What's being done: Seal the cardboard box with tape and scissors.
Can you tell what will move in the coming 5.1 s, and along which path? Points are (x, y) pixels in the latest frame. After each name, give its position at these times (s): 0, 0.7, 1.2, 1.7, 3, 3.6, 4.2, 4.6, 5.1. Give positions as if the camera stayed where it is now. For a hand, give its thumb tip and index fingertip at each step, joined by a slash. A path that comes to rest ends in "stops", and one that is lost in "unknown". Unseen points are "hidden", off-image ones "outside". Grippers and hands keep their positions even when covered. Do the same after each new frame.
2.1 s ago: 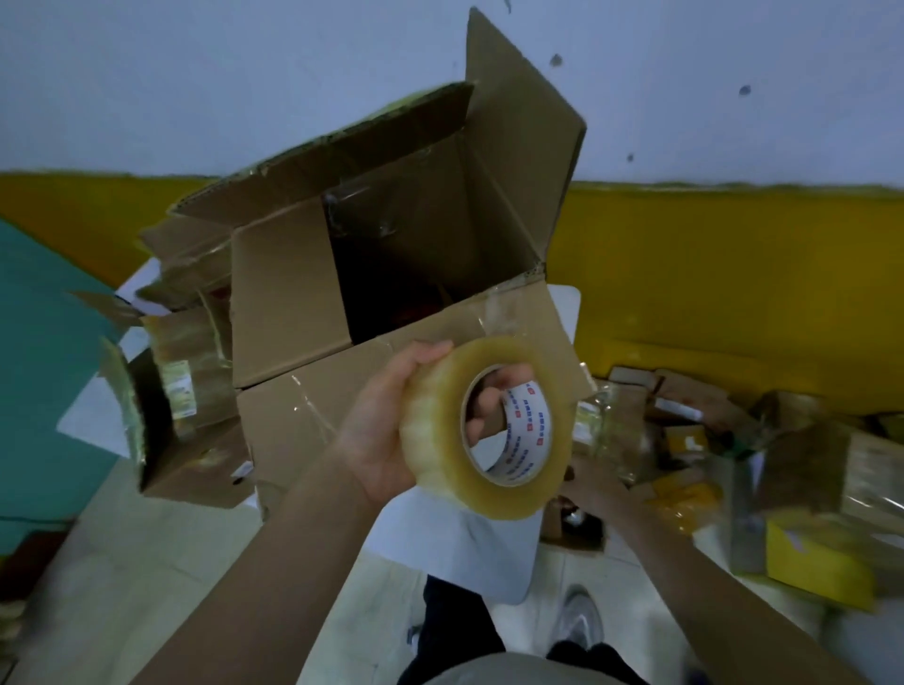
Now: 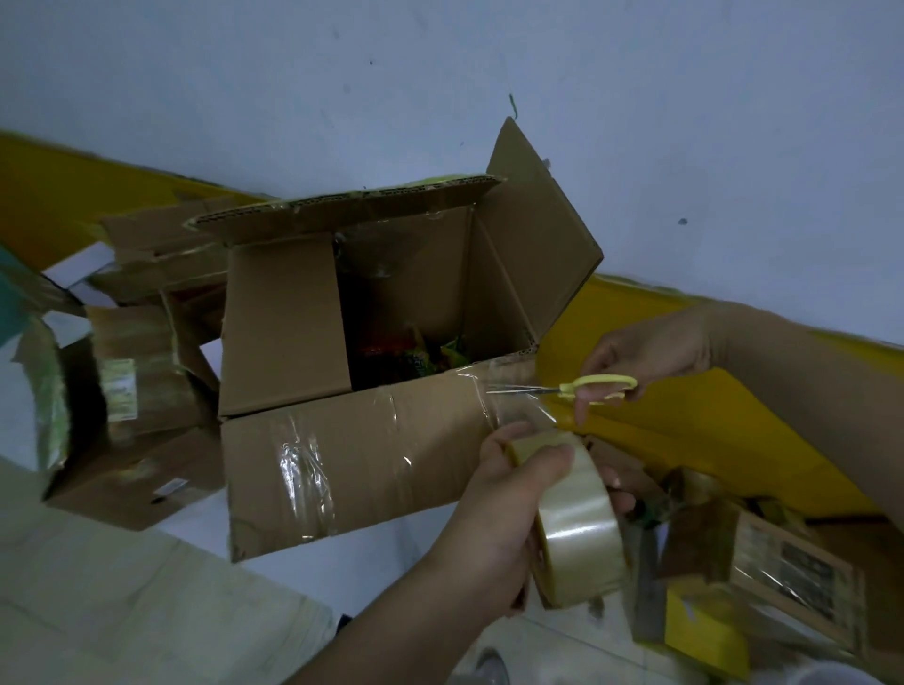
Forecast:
roll of clear packing tape: (568, 518) (524, 598) (414, 547) (346, 592) (356, 681) (361, 660) (364, 652) (360, 661) (360, 661)
yellow-handled scissors: (568, 388) (492, 256) (480, 313) (473, 535) (420, 523) stops
large brown cardboard box: (395, 346) (395, 346) (395, 346) (395, 346) (395, 346) (395, 346) (395, 346) (395, 346) (369, 347)
left hand: (574, 450)/(554, 422) (541, 549)/(511, 486) (442, 509)/(443, 467) (374, 556)/(375, 519) (354, 623)/(315, 626) (373, 615)/(359, 616) (376, 586)/(366, 600) (348, 576)/(317, 563) (440, 411)/(437, 355)
right hand: (567, 395)/(579, 423) (483, 307)/(483, 285) (496, 332)/(488, 288) (480, 551)/(487, 559) (371, 600)/(380, 603) (383, 591)/(395, 584) (378, 595)/(409, 576) (416, 566)/(434, 568) (513, 356)/(552, 315)

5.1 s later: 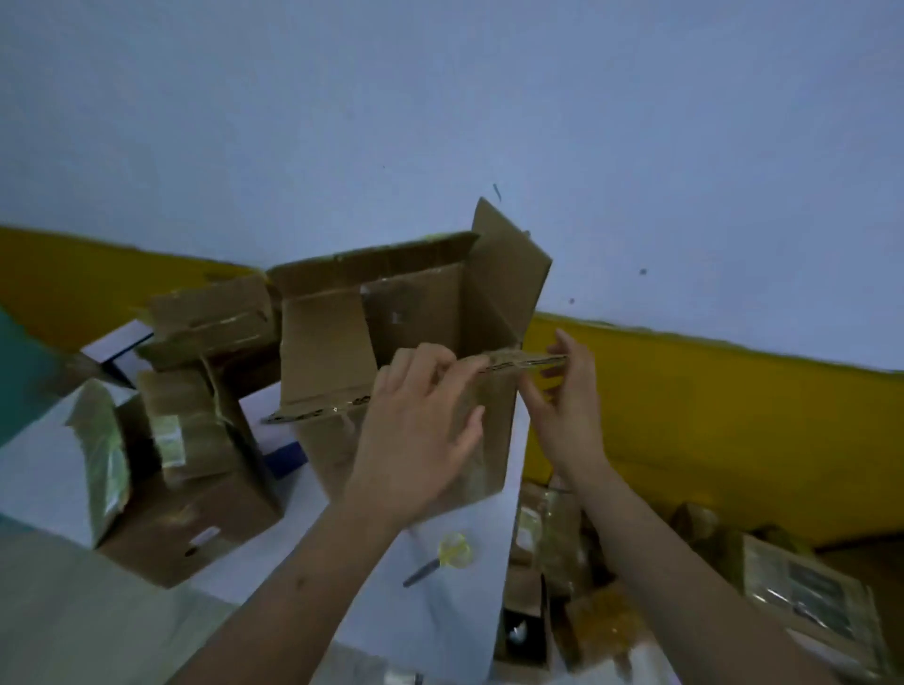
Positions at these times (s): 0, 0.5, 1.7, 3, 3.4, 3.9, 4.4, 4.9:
large brown cardboard box: (403, 374) (411, 386) (401, 393) (408, 388) (388, 387) (399, 374) (396, 382) (405, 388)
left hand: (473, 404)/(468, 363) (452, 273)/(428, 293) (435, 311)/(427, 329) (393, 282)/(365, 220) (357, 272)/(352, 267) (490, 447)/(523, 382) (393, 300)/(355, 203) (420, 330)/(391, 303)
right hand: (522, 368)/(548, 335) (512, 274)/(522, 275) (527, 360)/(502, 333) (545, 298)/(551, 325) (483, 341)/(474, 338) (507, 345)/(492, 320) (495, 334)/(504, 291) (501, 344)/(498, 302)

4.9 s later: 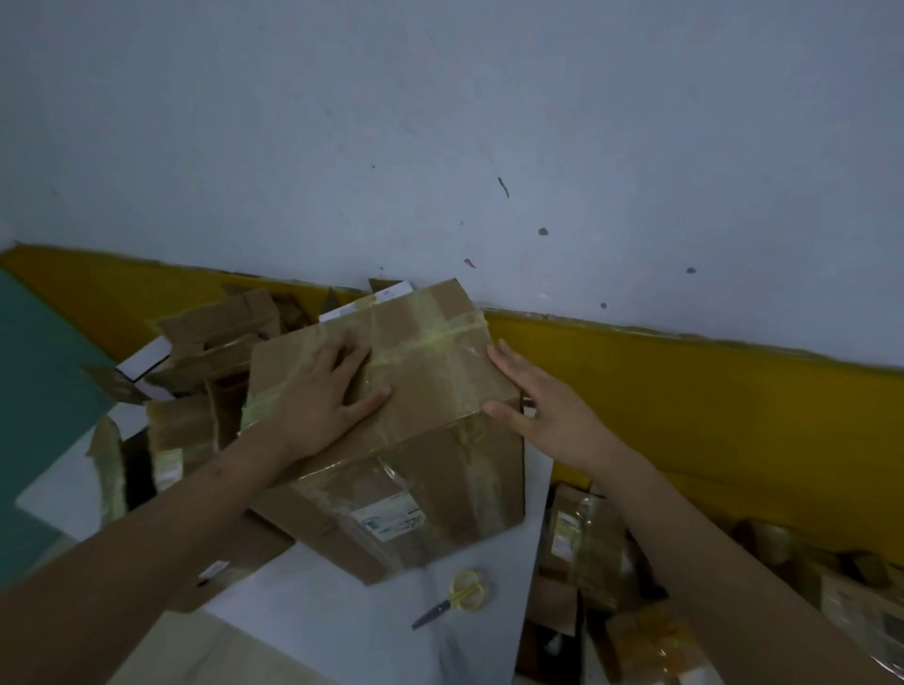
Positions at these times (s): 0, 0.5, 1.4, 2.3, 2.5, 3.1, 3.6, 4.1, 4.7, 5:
roll of clear packing tape: hidden hidden outside outside outside (291, 305) (400, 309) (381, 322) (396, 312) (394, 316)
large brown cardboard box: (395, 431) (399, 443) (386, 447) (386, 447) (386, 447) (386, 447) (399, 420) (388, 420) (387, 427) (382, 425)
left hand: (391, 385)/(368, 343) (374, 385)/(361, 350) outside outside (352, 644)/(367, 638) (326, 232)/(330, 222) (411, 254)/(398, 262) (375, 329)/(381, 286) (384, 322)/(381, 269) (388, 335)/(354, 288)
right hand: (482, 407)/(486, 345) (441, 347)/(454, 310) (421, 640)/(409, 632) (359, 682)/outside (347, 625)/(359, 621) (382, 209)/(396, 232) (458, 282)/(465, 301) (515, 308)/(516, 321) (483, 332)/(492, 352) (468, 275)/(500, 264)

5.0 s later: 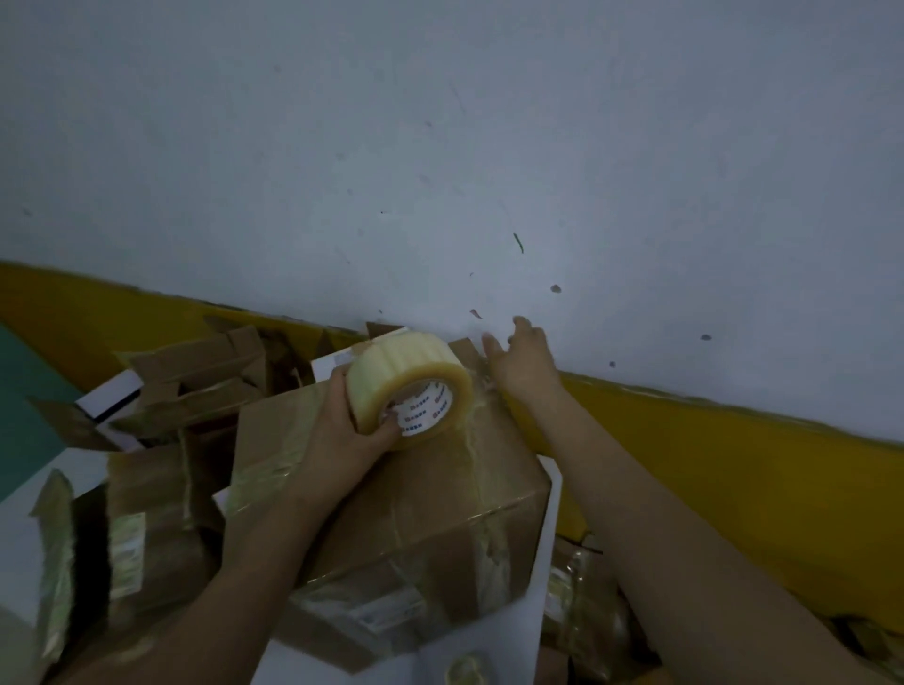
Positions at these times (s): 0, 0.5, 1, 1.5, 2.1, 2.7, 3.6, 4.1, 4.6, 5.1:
roll of clear packing tape: (410, 388) (163, 478) (182, 538) (231, 541) (232, 555) (241, 546) (162, 560) (150, 572) (141, 577) (138, 586)
yellow-handled scissors: (460, 672) (460, 672) (460, 672) (460, 672) (460, 672) outside (314, 401) (307, 407) (264, 596) (289, 555)
large brown cardboard box: (388, 508) (388, 508) (389, 510) (426, 481) (435, 472) stops
left hand: (402, 409)/(366, 356) (130, 462)/(235, 402) (188, 513)/(233, 431) (240, 516)/(254, 431) (247, 503)/(230, 457) (194, 541)/(192, 505) (263, 518)/(274, 539) (259, 521)/(277, 526) (251, 523)/(274, 522) (246, 532)/(267, 538)
right hand: (485, 337)/(516, 325) (465, 353)/(482, 361) (434, 367)/(458, 342) (308, 437)/(330, 379) (502, 525)/(497, 557) outside (223, 446)/(230, 434) (209, 430)/(249, 417) (163, 607)/outside (220, 561)/(285, 597)

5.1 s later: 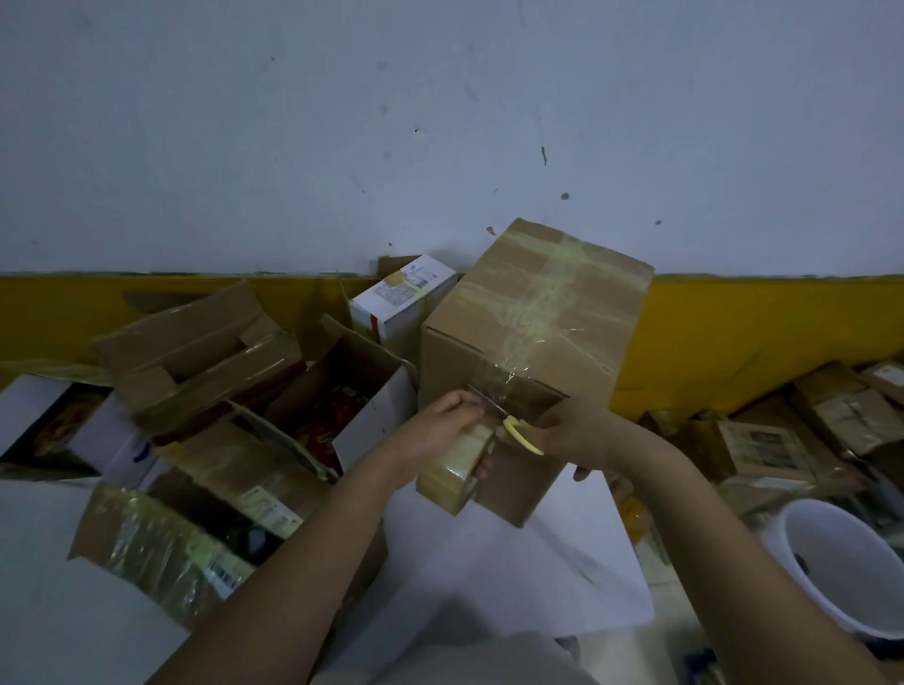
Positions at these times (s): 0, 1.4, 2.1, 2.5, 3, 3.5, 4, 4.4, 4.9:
roll of clear packing tape: (456, 462) (431, 600) outside outside outside outside stops
yellow-handled scissors: (510, 422) (520, 551) stops
large brown cardboard box: (530, 360) (530, 360) (530, 360) (530, 360) (530, 360) (530, 360) (518, 363) (498, 364) (505, 372)
left hand: (480, 411)/(484, 417) (454, 562)/(445, 545) (387, 667)/(320, 675) (377, 647)/(345, 668) (381, 614)/(320, 682) (430, 545)/(425, 547) (503, 306)/(429, 346) (494, 326)/(424, 354) (506, 300)/(474, 323)
right hand: (501, 423)/(532, 447) (443, 536)/(455, 545) (389, 627)/(412, 624) (388, 639)/(407, 620) (400, 597)/(427, 596) (471, 509)/(485, 517) (586, 235)/(580, 222) (593, 263)/(610, 257) (646, 265)/(645, 291)

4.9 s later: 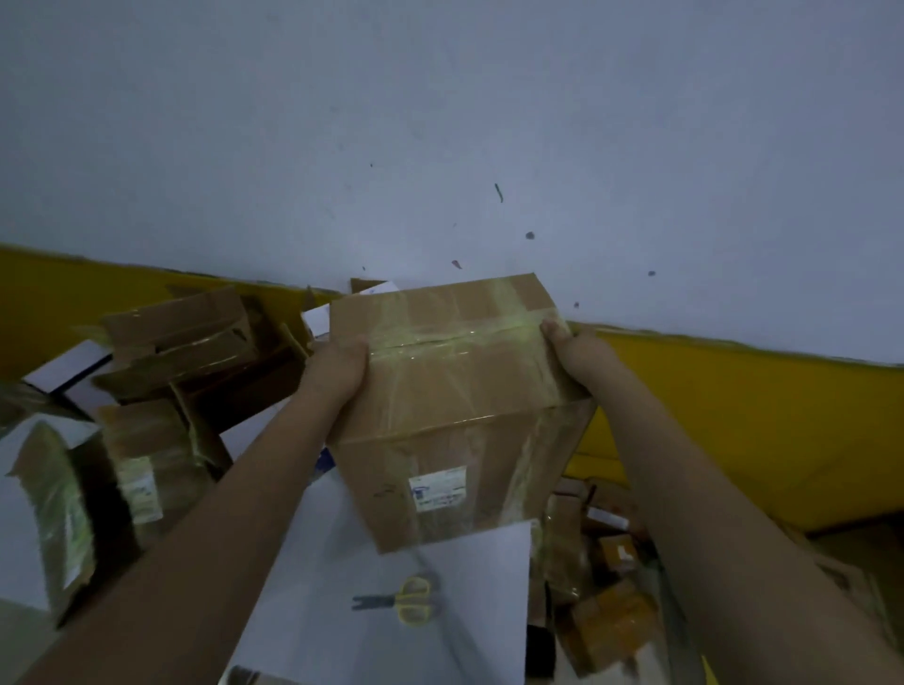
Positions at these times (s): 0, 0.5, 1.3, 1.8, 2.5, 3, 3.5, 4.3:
roll of clear packing tape: (249, 678) (249, 678) (249, 678) outside outside (304, 577) (457, 521) (565, 506)
large brown cardboard box: (452, 410) (458, 410) (500, 401) stops
left hand: (357, 329)/(344, 348) (378, 349)/(379, 358) (158, 635)/(177, 638) (226, 649)/(208, 657) (213, 662)/(224, 678) (313, 540)/(339, 528) (455, 493)/(486, 492) (590, 476)/(570, 409)
right hand: (544, 315)/(569, 346) (549, 348)/(539, 376) (272, 598)/(264, 597) (246, 654)/(248, 639) (276, 645)/(261, 657) (338, 464)/(327, 489) (478, 444)/(473, 439) (602, 387)/(599, 381)

